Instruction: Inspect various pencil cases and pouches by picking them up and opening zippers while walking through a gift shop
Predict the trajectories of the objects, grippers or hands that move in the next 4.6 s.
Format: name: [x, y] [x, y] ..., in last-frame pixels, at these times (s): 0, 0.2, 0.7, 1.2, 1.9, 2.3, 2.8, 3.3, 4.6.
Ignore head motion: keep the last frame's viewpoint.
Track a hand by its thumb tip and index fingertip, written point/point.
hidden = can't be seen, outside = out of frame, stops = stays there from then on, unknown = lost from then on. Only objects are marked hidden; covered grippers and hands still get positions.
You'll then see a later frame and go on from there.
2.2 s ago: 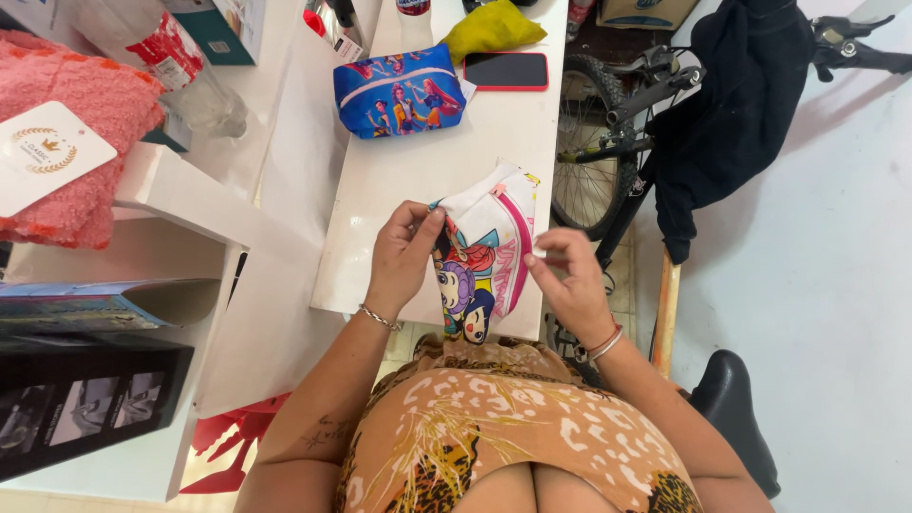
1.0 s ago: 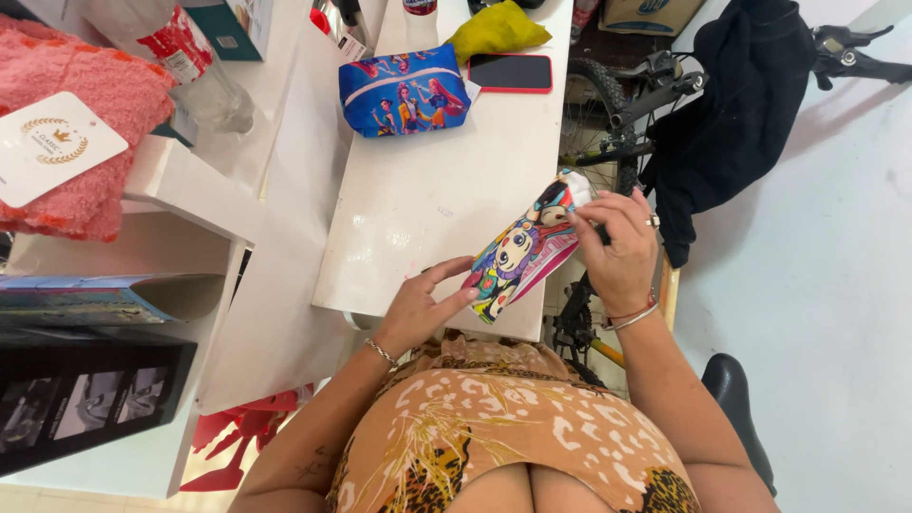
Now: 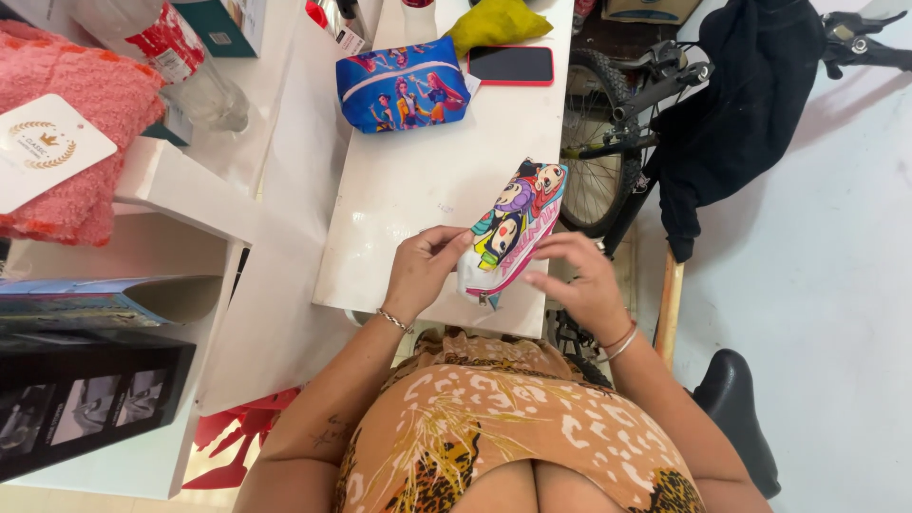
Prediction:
white Huntrix cartoon pouch with pink zipper: [513, 231] [506, 237] [514, 260] [523, 268] [522, 263] [520, 250] [537, 261] [530, 273] [567, 266]
left hand: [474, 236]/[474, 233] [464, 223]/[467, 223] [488, 259]/[497, 235] [529, 269]/[523, 230] [492, 237]/[494, 230] [489, 239]/[498, 225] [492, 235]/[505, 215] [500, 232]/[509, 213] [501, 247]/[505, 239]
right hand: [523, 276]/[533, 257] [503, 286]/[507, 266] [548, 254]/[551, 245] [557, 254]/[549, 240] [583, 247]/[584, 236] [566, 253]/[578, 242] [578, 251]/[584, 248] [572, 265]/[580, 255] [576, 215]/[578, 209]

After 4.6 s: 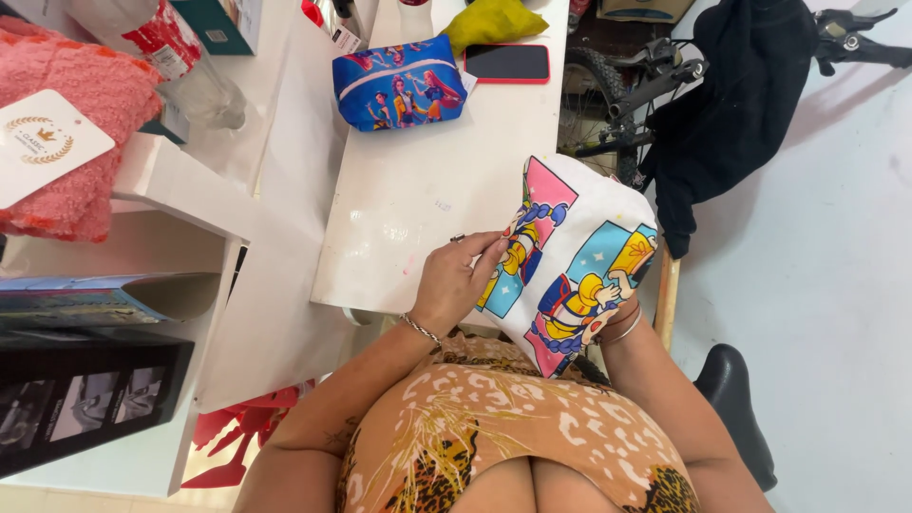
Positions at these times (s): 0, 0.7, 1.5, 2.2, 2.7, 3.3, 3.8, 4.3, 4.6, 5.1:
white Huntrix cartoon pouch with pink zipper: [567, 264] [542, 237] [516, 276] [486, 247] [472, 241] [473, 225] [494, 237] [485, 255] [483, 258] [490, 252]
left hand: [502, 245]/[505, 238] [479, 223]/[491, 214] [481, 217]/[488, 200] [432, 200]/[430, 175] [403, 191]/[407, 178] [382, 187]/[393, 168] [383, 205]/[410, 193] [437, 229]/[413, 216] [433, 228]/[416, 219] [427, 249]/[429, 236]
right hand: [576, 213]/[578, 207] [584, 210]/[582, 216] [518, 246]/[536, 253] [562, 246]/[562, 232] [532, 285]/[547, 270] [563, 263]/[567, 246] [543, 281]/[565, 251] [537, 263]/[548, 229] [542, 251]/[542, 237] [550, 239]/[549, 236]

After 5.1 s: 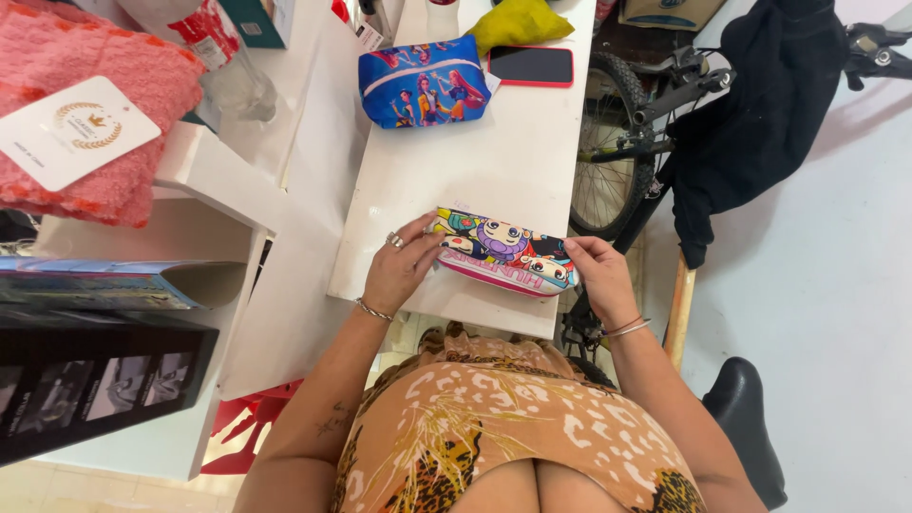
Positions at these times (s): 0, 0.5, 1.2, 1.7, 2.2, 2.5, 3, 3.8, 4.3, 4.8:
white Huntrix cartoon pouch with pink zipper: [504, 252] [497, 294] outside outside outside outside outside outside outside outside
left hand: [441, 246]/[445, 234] [426, 327]/[428, 313] outside outside outside outside outside outside outside outside
right hand: [564, 242]/[564, 239] [564, 242]/[563, 246] [342, 417]/[347, 418] outside outside outside outside outside outside outside

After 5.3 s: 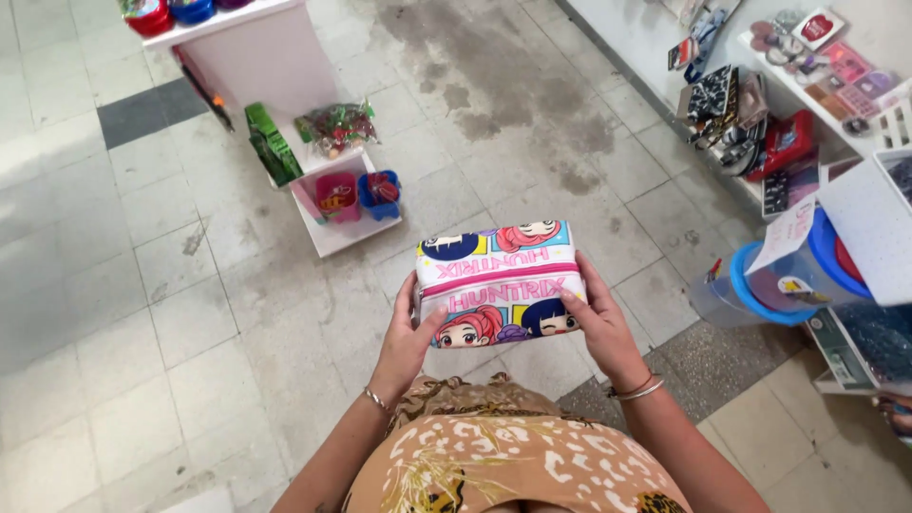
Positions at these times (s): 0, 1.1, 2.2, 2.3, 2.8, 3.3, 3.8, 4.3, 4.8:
white Huntrix cartoon pouch with pink zipper: [499, 284] outside outside outside outside outside outside outside outside
left hand: [447, 308]/[415, 270] outside outside outside outside outside outside outside outside
right hand: [569, 293]/[583, 255] outside outside outside outside outside outside outside outside

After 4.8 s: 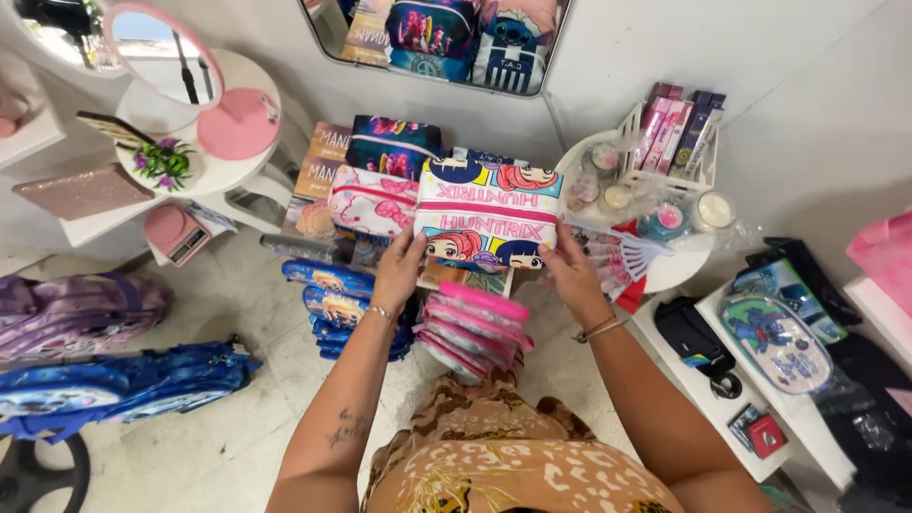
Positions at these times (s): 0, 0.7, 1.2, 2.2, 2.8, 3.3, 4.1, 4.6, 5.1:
white Huntrix cartoon pouch with pink zipper: [487, 212] [491, 175] [487, 167] [486, 171] [486, 171] hidden hidden hidden hidden
left hand: [429, 232]/[420, 219] [446, 181]/[439, 178] [455, 184]/[436, 176] [476, 269]/[476, 255] outside outside outside outside outside
right hand: [538, 243]/[558, 216] [515, 198]/[537, 187] [509, 199]/[530, 182] [537, 276]/[546, 252] outside outside outside outside outside

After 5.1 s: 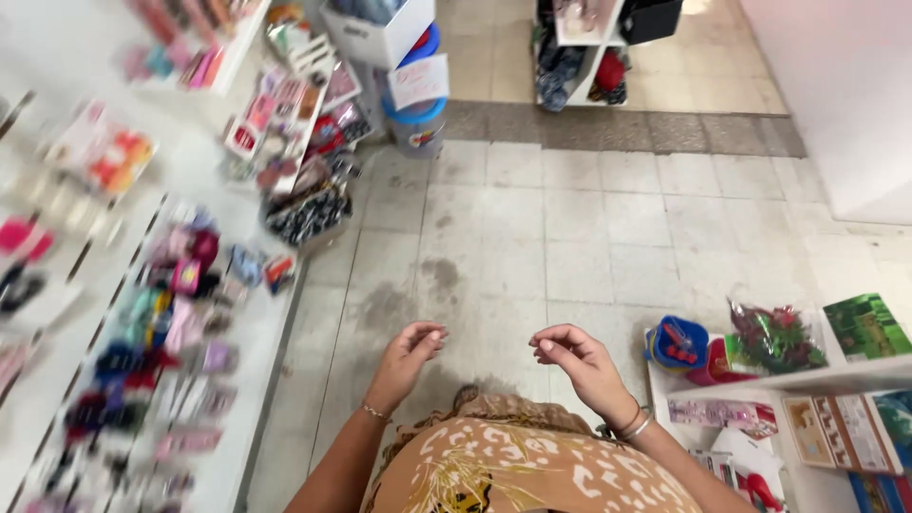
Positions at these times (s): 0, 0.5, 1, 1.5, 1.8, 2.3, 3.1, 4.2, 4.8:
left hand: [436, 334]/[442, 326] [626, 139]/[628, 144] [637, 28]/[637, 36] outside outside outside outside outside outside
right hand: [543, 343]/[535, 335] [669, 166]/[661, 166] [709, 25]/[701, 27] outside outside outside outside outside outside

